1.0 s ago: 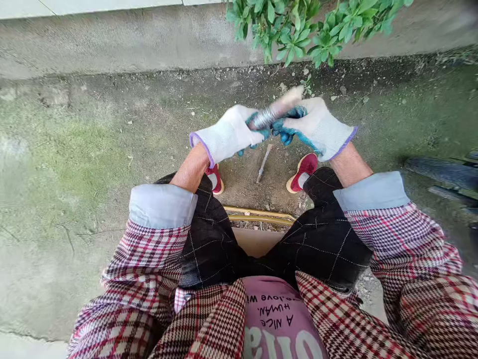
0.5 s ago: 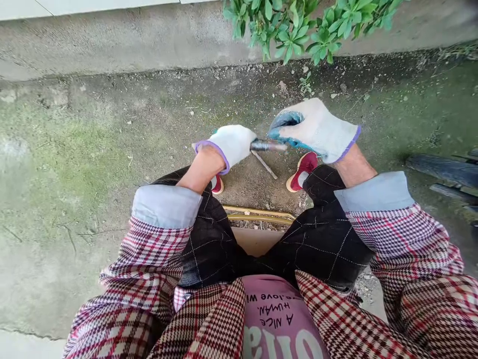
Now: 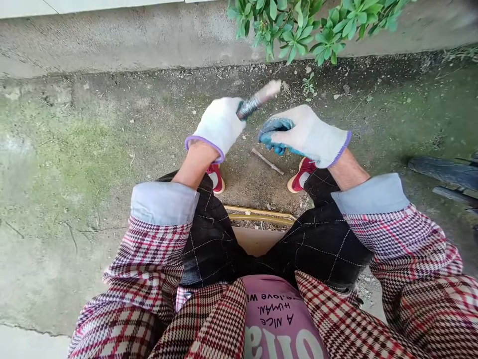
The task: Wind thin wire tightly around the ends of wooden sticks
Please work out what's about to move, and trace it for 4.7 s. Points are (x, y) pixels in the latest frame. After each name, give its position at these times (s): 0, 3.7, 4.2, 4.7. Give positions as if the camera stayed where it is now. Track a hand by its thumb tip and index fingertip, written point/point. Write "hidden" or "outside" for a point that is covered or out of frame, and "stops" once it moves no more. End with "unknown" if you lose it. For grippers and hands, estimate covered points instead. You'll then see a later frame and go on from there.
thick wooden stick with wire coil: (247, 108) (245, 92) (244, 95) (243, 98)
thin metal wire: hidden (264, 106) (260, 112) (256, 118)
small thin wooden stick: (267, 161) (260, 153) (260, 165) (256, 138)
left hand: (246, 119)/(245, 118) (256, 110)/(258, 108) unknown
right hand: (257, 137)/(270, 142) (263, 124)/(275, 127) (272, 134)/(279, 139) (262, 139)/(268, 142)

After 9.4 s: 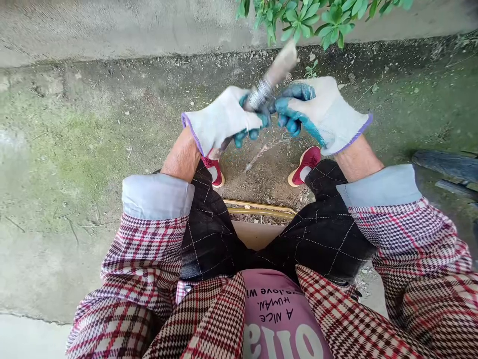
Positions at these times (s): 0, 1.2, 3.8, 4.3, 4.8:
thick wooden stick with wire coil: hidden hidden (233, 116) (174, 181) (114, 265)
thin metal wire: hidden hidden (255, 133) (236, 164) (213, 198)
small thin wooden stick: (257, 157) (270, 150) stops
right hand: (271, 108)/(281, 114) (268, 112)/(275, 118) (266, 136)/(260, 134) (265, 146)/(256, 135) (241, 196)/(230, 195)

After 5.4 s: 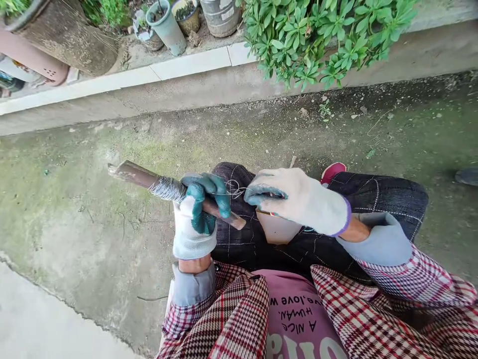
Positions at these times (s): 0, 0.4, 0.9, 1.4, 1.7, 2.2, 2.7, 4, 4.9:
thick wooden stick with wire coil: (170, 189) (108, 226) (114, 255) (97, 239) (43, 251) hidden hidden (163, 262) (157, 225)
thin metal wire: (235, 188) (216, 206) (212, 231) (210, 223) (210, 223) (158, 245) (116, 263) hidden (200, 222)
left hand: (200, 181)/(208, 195) (138, 212)/(171, 230) (145, 250)/(175, 254) (126, 232)/(163, 243) (66, 237)/(130, 247) unknown
right hand: (253, 203)/(243, 206) (245, 202)/(232, 199) (221, 215)/(217, 216) (225, 219)/(236, 217) (231, 231)/(254, 221) (220, 205)/(212, 201) (215, 225)/(207, 226) (221, 247)/(223, 244) (219, 222)/(200, 220)

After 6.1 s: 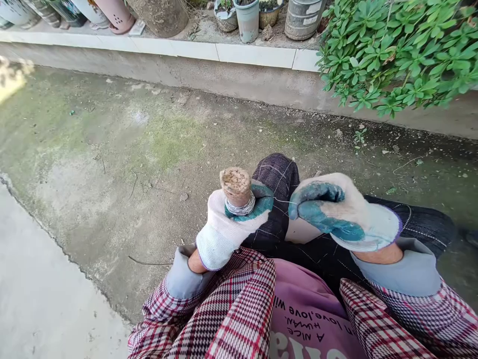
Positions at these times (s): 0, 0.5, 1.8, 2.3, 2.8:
thick wooden stick with wire coil: (239, 202) (228, 199) (221, 203) (220, 210) (231, 212)
thin metal wire: (282, 201) (281, 197) (275, 200) (263, 215) (285, 219)
left hand: (269, 202)/(266, 203) (262, 212)/(258, 207) (252, 214)/(251, 209) (247, 224)/(243, 222) (262, 233)/(261, 227)
right hand: (299, 211)/(290, 214) (291, 188)/(289, 190) (295, 203)/(284, 196) (284, 218)/(277, 217) (311, 215)/(299, 213)

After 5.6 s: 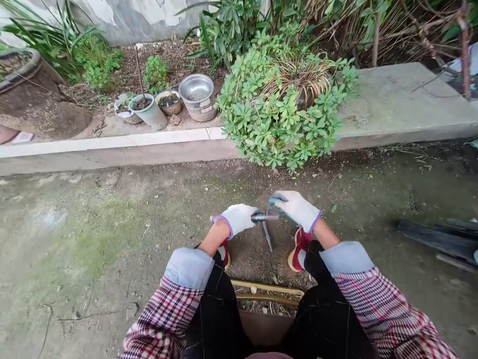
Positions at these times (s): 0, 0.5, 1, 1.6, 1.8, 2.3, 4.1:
thick wooden stick with wire coil: (257, 216) (254, 202) (249, 189) (256, 208) (258, 209) (257, 202) (254, 204)
left hand: (252, 222)/(253, 220) (248, 206)/(250, 208) (255, 201)/(256, 200) (246, 210)/(248, 212) (246, 210)/(249, 212) (254, 210)/(255, 209) (249, 208)/(251, 208)
right hand: (270, 202)/(270, 204) (264, 209)/(265, 214) (265, 203)/(268, 207) (266, 207)/(267, 211) (268, 204)/(271, 207) (270, 198)/(271, 203) (262, 208)/(265, 212)

